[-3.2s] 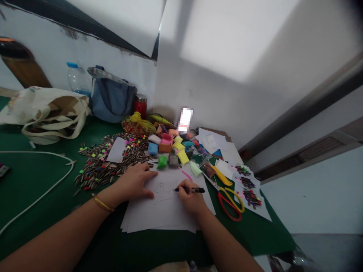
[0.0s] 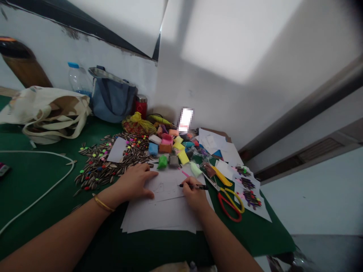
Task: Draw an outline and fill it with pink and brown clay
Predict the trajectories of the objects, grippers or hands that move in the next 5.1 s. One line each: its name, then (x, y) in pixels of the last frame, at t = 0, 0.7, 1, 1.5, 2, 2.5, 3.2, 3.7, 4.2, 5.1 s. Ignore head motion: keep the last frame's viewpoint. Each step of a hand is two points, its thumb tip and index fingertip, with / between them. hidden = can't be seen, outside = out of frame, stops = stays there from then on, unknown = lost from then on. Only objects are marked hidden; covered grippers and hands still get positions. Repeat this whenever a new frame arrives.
black pen: (193, 186) (193, 186) (193, 186) (193, 186) (193, 186) (196, 185) (185, 183) (182, 187) stops
right hand: (186, 184)/(183, 186) (186, 184)/(183, 186) (186, 185)/(183, 187) (185, 185)/(182, 186) (186, 185)/(183, 187) (188, 179)/(185, 177) (177, 180)/(173, 177) (177, 185)/(172, 183) stops

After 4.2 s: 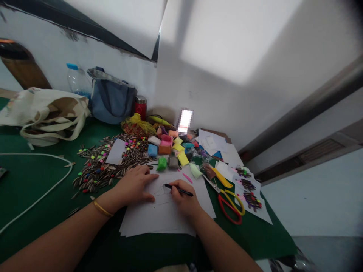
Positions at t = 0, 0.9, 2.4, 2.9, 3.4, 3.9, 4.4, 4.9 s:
black pen: (179, 190) (181, 189) (183, 192) (182, 197) (185, 196) (184, 194) (185, 193) (185, 190)

